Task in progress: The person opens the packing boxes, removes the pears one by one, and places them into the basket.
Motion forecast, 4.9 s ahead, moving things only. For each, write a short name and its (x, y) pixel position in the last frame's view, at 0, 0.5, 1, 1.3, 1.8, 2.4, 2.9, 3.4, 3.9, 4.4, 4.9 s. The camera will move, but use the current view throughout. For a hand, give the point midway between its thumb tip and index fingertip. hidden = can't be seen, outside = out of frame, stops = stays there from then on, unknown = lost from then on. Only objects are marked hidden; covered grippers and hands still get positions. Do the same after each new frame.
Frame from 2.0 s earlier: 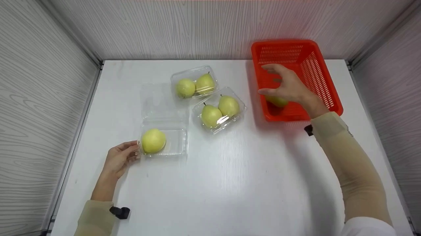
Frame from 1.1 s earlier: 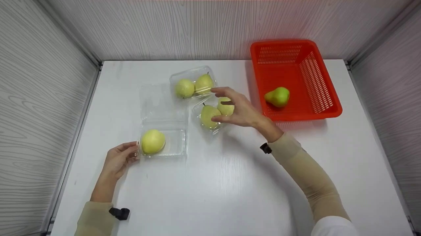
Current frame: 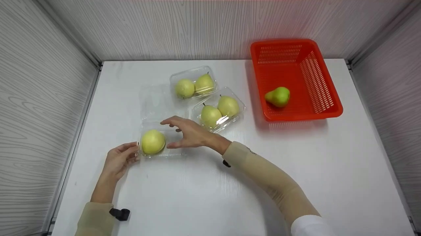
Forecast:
yellow pear: (153, 142) (153, 142) (153, 143) (151, 144) (151, 144) (155, 140) (160, 134) (171, 127) (192, 119) (215, 111) (245, 102)
right hand: (162, 132) (156, 138) (151, 139) (147, 141) (148, 141) (152, 137) (158, 132) (169, 125) (190, 117) (213, 108) (243, 100)

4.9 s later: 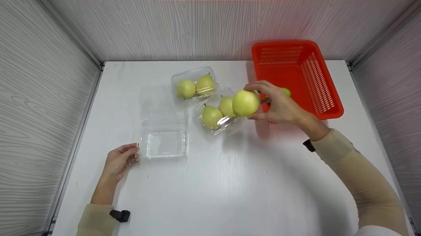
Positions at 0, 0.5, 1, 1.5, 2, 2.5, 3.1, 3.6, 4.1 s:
yellow pear: (246, 103) (278, 96) (300, 94) (304, 100) (300, 103) (298, 105) (303, 105) stops
right hand: (244, 101) (276, 95) (298, 92) (300, 97) (296, 100) (295, 101) (294, 99) (289, 88) (275, 85)

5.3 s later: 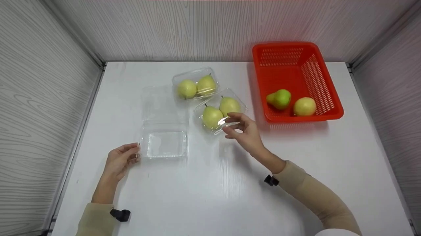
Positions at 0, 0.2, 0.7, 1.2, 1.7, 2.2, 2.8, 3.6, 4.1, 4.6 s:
open clear plastic clamshell box: (165, 127) (165, 127) (165, 127) (165, 127) (163, 126) (159, 125) (153, 123) (144, 118) (137, 112) (134, 109)
left hand: (138, 143) (138, 143) (138, 143) (138, 143) (137, 143) (133, 142) (125, 139) (114, 131) (109, 125) (105, 120)
right hand: (223, 119) (212, 125) (194, 134) (186, 138) (184, 140) (178, 139) (171, 135) (161, 128) (155, 122) (150, 119)

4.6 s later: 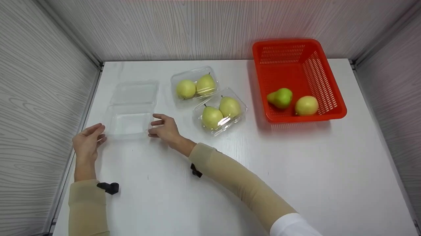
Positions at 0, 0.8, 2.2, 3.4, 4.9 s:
left hand: (102, 122) (95, 119) (135, 111) (201, 120) unknown
right hand: (148, 121) (145, 118) (199, 106) (229, 108) (231, 115)

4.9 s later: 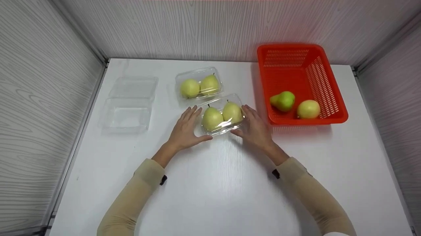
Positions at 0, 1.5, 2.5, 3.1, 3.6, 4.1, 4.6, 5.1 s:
clear plastic box with two pears: (222, 115) (220, 117) (220, 120) (220, 124) (221, 130) (222, 134) (223, 139) (226, 141)
right hand: (233, 116) (242, 110) (240, 114) (241, 119) (241, 125) (242, 130) (244, 136) (246, 138)

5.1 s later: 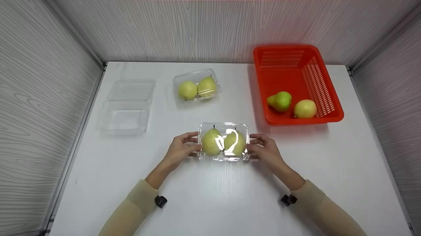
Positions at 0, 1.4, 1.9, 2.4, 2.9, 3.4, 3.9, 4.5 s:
left hand: (198, 137) (196, 143) (197, 146) stops
right hand: (244, 138) (238, 142) (214, 155) (206, 157) (204, 157) stops

